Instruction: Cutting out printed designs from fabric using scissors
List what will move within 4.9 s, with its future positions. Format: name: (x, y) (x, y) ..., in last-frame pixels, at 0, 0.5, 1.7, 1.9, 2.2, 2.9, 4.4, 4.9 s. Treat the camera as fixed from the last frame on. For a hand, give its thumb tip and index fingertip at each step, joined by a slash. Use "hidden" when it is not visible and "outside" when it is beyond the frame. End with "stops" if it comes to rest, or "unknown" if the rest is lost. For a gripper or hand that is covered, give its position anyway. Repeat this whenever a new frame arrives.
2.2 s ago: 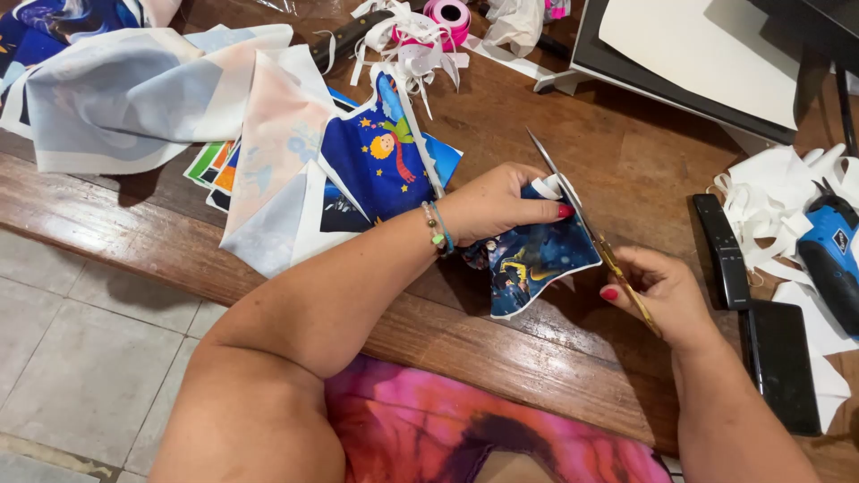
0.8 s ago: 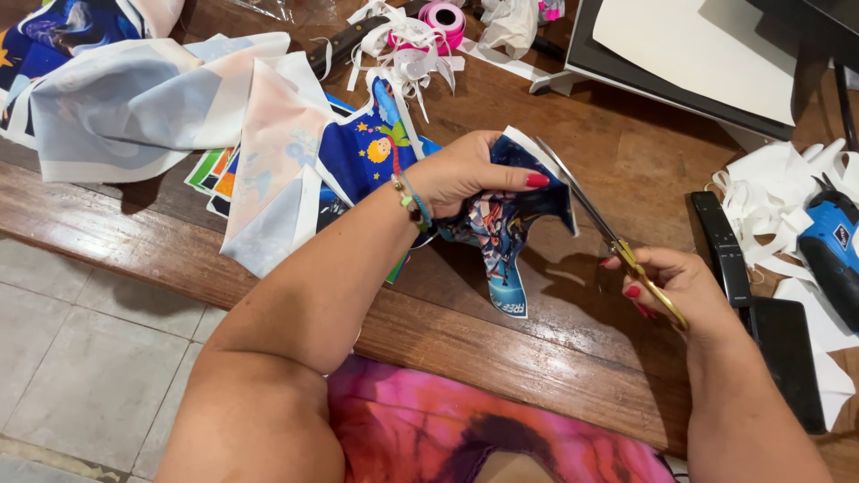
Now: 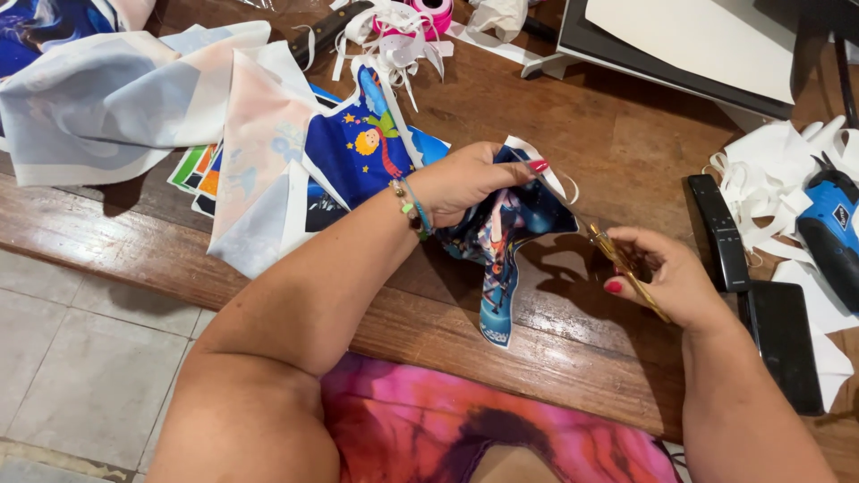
blue Free Fire fabric print: (502, 239) (511, 247) (508, 246) (507, 246) (507, 247) (501, 247) (508, 256) (508, 260)
right hand: (606, 287)/(609, 238) (620, 298)/(608, 239) (619, 286)/(610, 243) stops

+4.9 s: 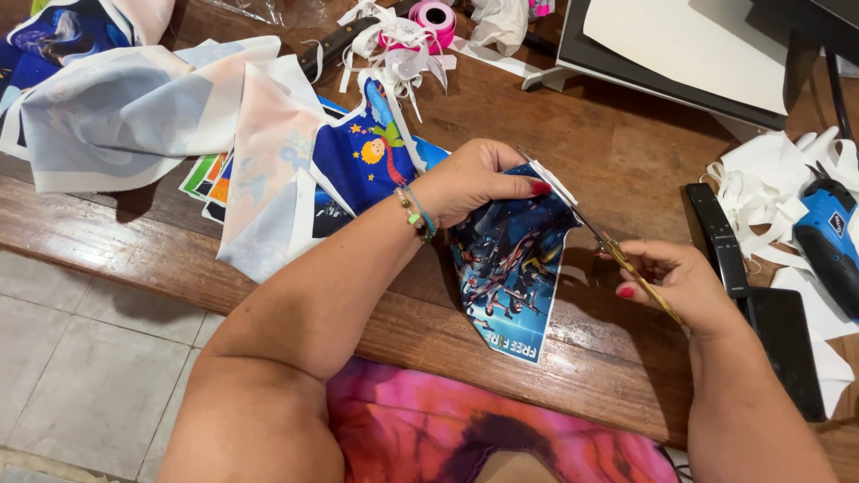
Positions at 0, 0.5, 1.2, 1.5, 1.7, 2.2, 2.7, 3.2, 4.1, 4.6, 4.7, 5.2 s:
gold-handled scissors: (609, 244) (615, 245) (605, 243) (594, 241) (593, 240) (602, 238) (593, 235) (595, 236) (632, 211) (658, 216) stops
blue Free Fire fabric print: (511, 264) (511, 263) (511, 265) (510, 268) (509, 267) (511, 269) (512, 269) (511, 269) (525, 305) (521, 304) (516, 306) (579, 298)
thin white fabric strip: hidden hidden hidden hidden hidden hidden hidden hidden (533, 211) (483, 115) (473, 37) hidden
left hand: (543, 189)/(547, 190) (541, 180)/(539, 178) (551, 192)/(545, 189) (555, 204)/(549, 204) (554, 204)/(548, 202) (545, 177)/(545, 185) (554, 183)/(542, 200) (553, 194)/(555, 201) (528, 307)/(507, 301) (523, 309)/(510, 309) (528, 301)/(518, 306) (582, 271)/(611, 192)
right hand: (618, 295)/(616, 252) (621, 292)/(616, 252) (611, 294)/(610, 251) (603, 293)/(606, 248) (601, 291)/(602, 249) (605, 287)/(606, 252) (596, 282)/(597, 245) (585, 282)/(593, 242) (667, 244)/(678, 219) (508, 109)/(502, 114) (481, 88)/(489, 2) (627, 262)/(622, 238)

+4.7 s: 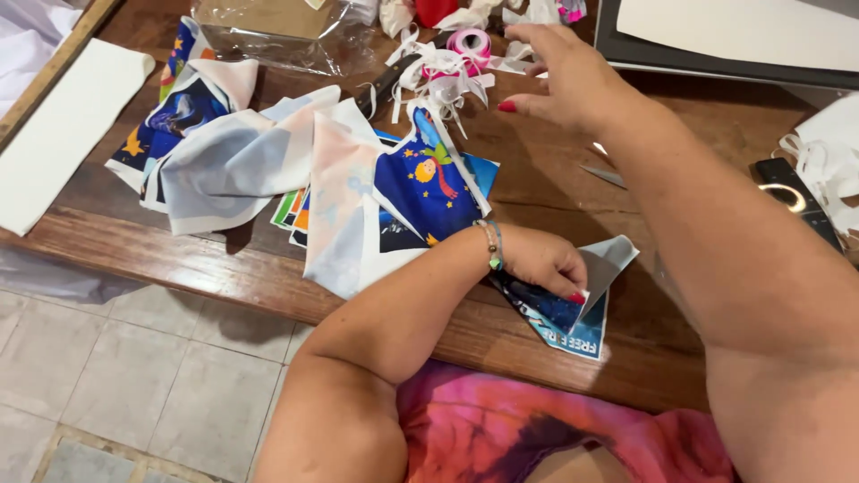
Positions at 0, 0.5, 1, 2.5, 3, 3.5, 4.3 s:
blue Free Fire fabric print: (566, 306) (626, 293) (644, 337) hidden (573, 283) (498, 297) (361, 356)
white fabric sheet with Little Prince print: (378, 193) (378, 193) (390, 233) (684, 236) (683, 219) stops
left hand: (578, 300)/(569, 306) (620, 264)/(643, 185) (417, 310)/(371, 262) (653, 377)/(714, 282) (519, 411)/(542, 377) (420, 306)/(420, 277) (321, 330)/(322, 308)
right hand: (508, 107)/(507, 31) (676, 253)/(669, 229) (715, 330)/(698, 310) unknown

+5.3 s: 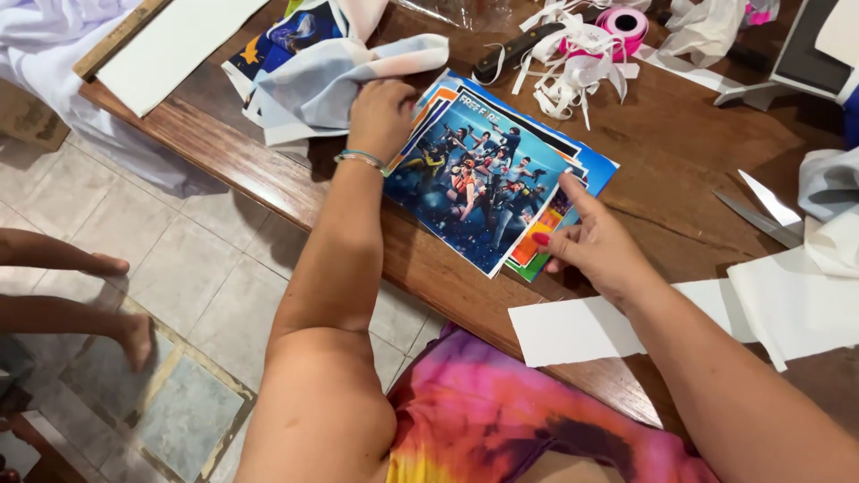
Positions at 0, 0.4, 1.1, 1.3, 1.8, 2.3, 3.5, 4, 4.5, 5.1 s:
gold-handled scissors: (792, 231) (792, 231) (792, 231) (792, 231) (792, 231) (792, 231) (792, 231) (792, 231) (792, 231) outside
white fabric sheet with Little Prince print: (805, 282) (805, 282) (805, 282) (805, 282) outside (845, 250) (821, 280) (799, 261) (775, 281) (714, 260)
left hand: (408, 102)/(415, 94) (425, 109)/(428, 98) (439, 130)/(423, 124) (431, 126)/(423, 126) (499, 146)/(499, 127) (780, 270)/(794, 237) (756, 235)/(754, 232) (740, 203)/(749, 194) (745, 248)/(768, 266) (725, 203)/(725, 190)
right hand: (543, 241)/(567, 173) (568, 241)/(582, 185) (592, 309)/(589, 291) (589, 311)/(589, 301) (784, 234)/(812, 240) (827, 280)/(820, 262) outside outside outside outside

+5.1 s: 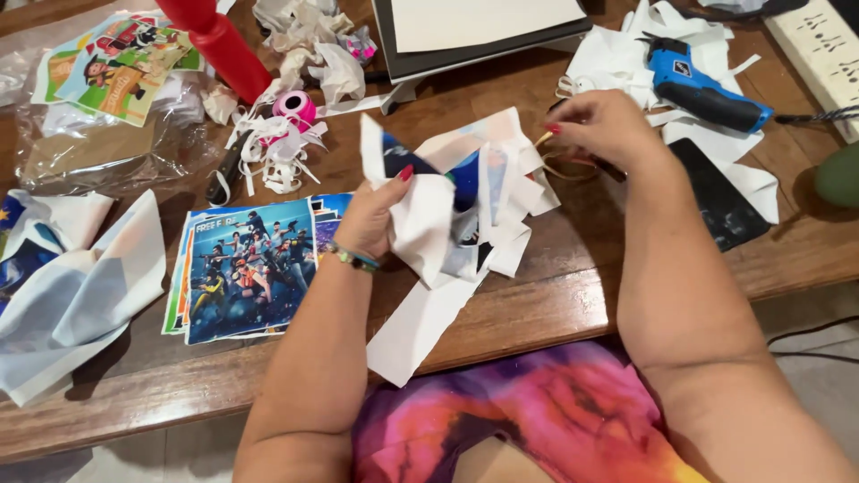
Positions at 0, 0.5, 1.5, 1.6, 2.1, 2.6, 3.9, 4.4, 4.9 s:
gold-handled scissors: (548, 150) (542, 145) (604, 75) (572, 122) (508, 191) (467, 193) (498, 214) (483, 220) (497, 218)
white fabric sheet with Little Prince print: (450, 208) (446, 219) (424, 212) (420, 209) (413, 202) (432, 194) (400, 203) (399, 206) (406, 210)
left hand: (406, 174)/(407, 165) (395, 192)/(408, 181) (352, 185)/(373, 183) (351, 187)/(370, 179) (349, 194)/(365, 181) (386, 204)/(393, 196) (323, 191)/(342, 174) (347, 210)/(370, 191) (352, 221)/(371, 198)
right hand: (555, 142)/(543, 129) (569, 153)/(560, 115) (615, 117)/(619, 106) (592, 144)/(565, 158) (542, 210)/(519, 212) (495, 227)/(479, 231) (522, 245)/(508, 235) (511, 251)/(489, 246) (522, 246)/(508, 248)

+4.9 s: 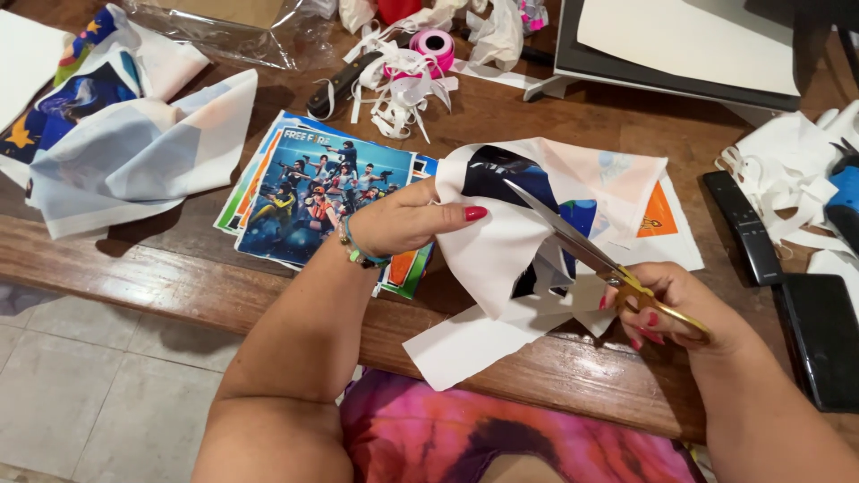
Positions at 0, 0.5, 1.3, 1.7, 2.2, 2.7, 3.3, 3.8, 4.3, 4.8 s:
gold-handled scissors: (617, 275) (615, 280) (612, 283) (595, 289) (599, 290) (590, 293) (592, 291) (584, 286) (582, 291) (574, 289)
white fabric sheet with Little Prince print: (537, 228) (527, 230) (536, 234) (532, 237) (525, 237) (534, 238) (532, 238) (527, 241) stops
left hand: (478, 216)/(506, 198) (471, 217)/(502, 206) (482, 241)/(507, 238) (483, 254)/(512, 249) (482, 256)/(513, 252) (489, 264)/(508, 257) (487, 260)/(505, 249) (491, 265)/(473, 252) (493, 269)/(479, 262) (500, 272)/(495, 275)
right hand: (639, 320)/(607, 306) (637, 323)/(608, 307) (638, 326)/(605, 316) (614, 330)/(595, 313) (621, 331)/(597, 313) (605, 332)/(583, 309) (609, 334)/(596, 311) (604, 330)/(590, 305) (602, 333)/(585, 302) (585, 334)/(579, 305)

